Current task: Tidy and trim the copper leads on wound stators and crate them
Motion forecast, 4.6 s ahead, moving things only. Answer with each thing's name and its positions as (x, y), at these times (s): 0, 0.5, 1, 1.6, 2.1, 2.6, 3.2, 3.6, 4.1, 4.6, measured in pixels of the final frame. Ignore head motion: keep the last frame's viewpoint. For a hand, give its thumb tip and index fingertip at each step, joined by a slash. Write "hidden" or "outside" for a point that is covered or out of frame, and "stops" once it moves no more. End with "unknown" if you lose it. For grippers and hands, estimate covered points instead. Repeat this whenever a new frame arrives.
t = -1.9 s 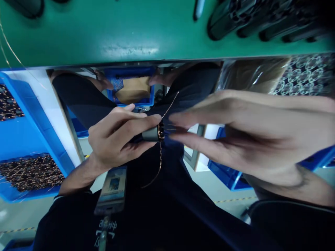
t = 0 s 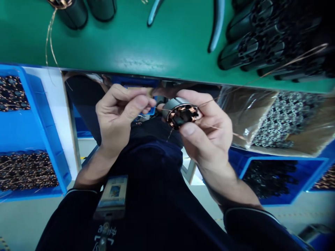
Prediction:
copper-wound stator: (181, 114) (186, 104) (185, 113) (182, 107) (184, 117) (173, 111) (187, 163) (161, 122) (199, 172) (212, 101)
right hand: (175, 128)/(179, 95) (178, 123)/(191, 89) (181, 130)/(186, 94) (185, 115)/(177, 88) (185, 131)/(182, 96) (174, 116)/(170, 107) (192, 168)/(183, 158) (167, 118)/(161, 123) (205, 179)/(198, 173) (197, 116)/(216, 89)

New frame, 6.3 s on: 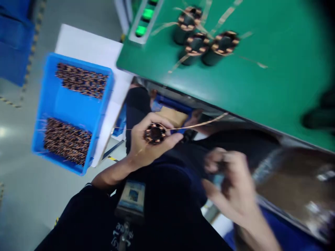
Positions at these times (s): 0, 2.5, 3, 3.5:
copper-wound stator: (155, 134) (65, 140) (52, 120) (50, 123)
left hand: (191, 140)/(174, 131) (82, 138)/(75, 138) (62, 115)/(56, 114) (60, 121)/(52, 119)

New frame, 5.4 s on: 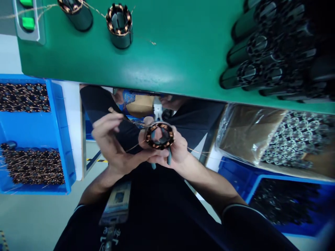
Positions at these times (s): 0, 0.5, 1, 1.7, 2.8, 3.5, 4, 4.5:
copper-wound stator: (160, 136) (121, 141) (129, 143) (118, 143) (125, 146) (91, 146) (21, 150) outside
blue-handled cutting pliers: (159, 117) (165, 132) (193, 121) (196, 135) (176, 135) hidden hidden hidden
left hand: (162, 155)/(142, 122) (147, 136)/(137, 131) (158, 137)/(146, 138) (141, 131)/(135, 133) (147, 136)/(143, 139) (97, 158)/(90, 144) (26, 143)/(18, 143) (12, 153)/(1, 153)
right hand: (168, 127)/(147, 131) (156, 142)/(149, 124) (163, 129)/(153, 127) (175, 140)/(168, 122) (170, 143)/(156, 120) unknown

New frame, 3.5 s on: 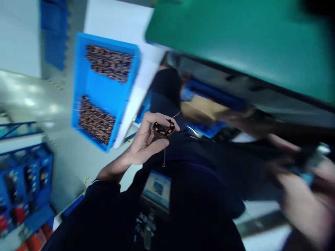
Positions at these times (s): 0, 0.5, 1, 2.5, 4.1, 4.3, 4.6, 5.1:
copper-wound stator: (164, 128) (90, 102) (76, 106) hidden hidden hidden hidden hidden
copper-wound stator: hidden hidden hidden (246, 142) (245, 161) (232, 155) (240, 155) (245, 159)
blue-handled cutting pliers: hidden hidden hidden (289, 176) hidden outside outside outside
left hand: (166, 143)/(162, 125) (94, 98)/(89, 96) (87, 102)/(80, 99) (328, 175)/(280, 142) (301, 196)/(332, 188) (284, 186)/(309, 173) (300, 186)/(315, 177) (310, 192)/(326, 186)

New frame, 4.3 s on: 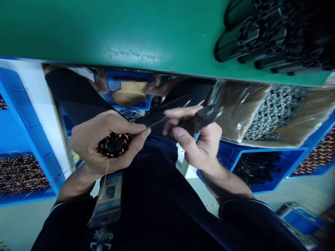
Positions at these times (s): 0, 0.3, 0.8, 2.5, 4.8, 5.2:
copper-wound stator: outside outside outside outside (111, 134) (114, 138)
blue-handled cutting pliers: (202, 119) (179, 130) (180, 125) (124, 147) (233, 91) (178, 125)
left hand: (156, 142)/(147, 131) (157, 138)/(149, 133) (159, 140)/(153, 136) outside (155, 123)/(144, 121) (154, 131)/(149, 130)
right hand: (173, 130)/(164, 114) (171, 133)/(156, 116) (172, 132)/(155, 114) (117, 150)/(108, 145) (183, 122)/(179, 105) (168, 130)/(151, 115)

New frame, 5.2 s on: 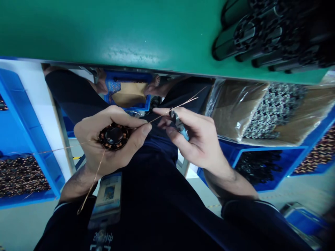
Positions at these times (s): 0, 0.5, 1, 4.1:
left hand: (154, 129)/(149, 127) (146, 131)/(144, 134) (145, 129)/(140, 134) (39, 199)/(42, 196)
right hand: (168, 129)/(151, 114) (169, 132)/(149, 120) (169, 132)/(149, 117) unknown

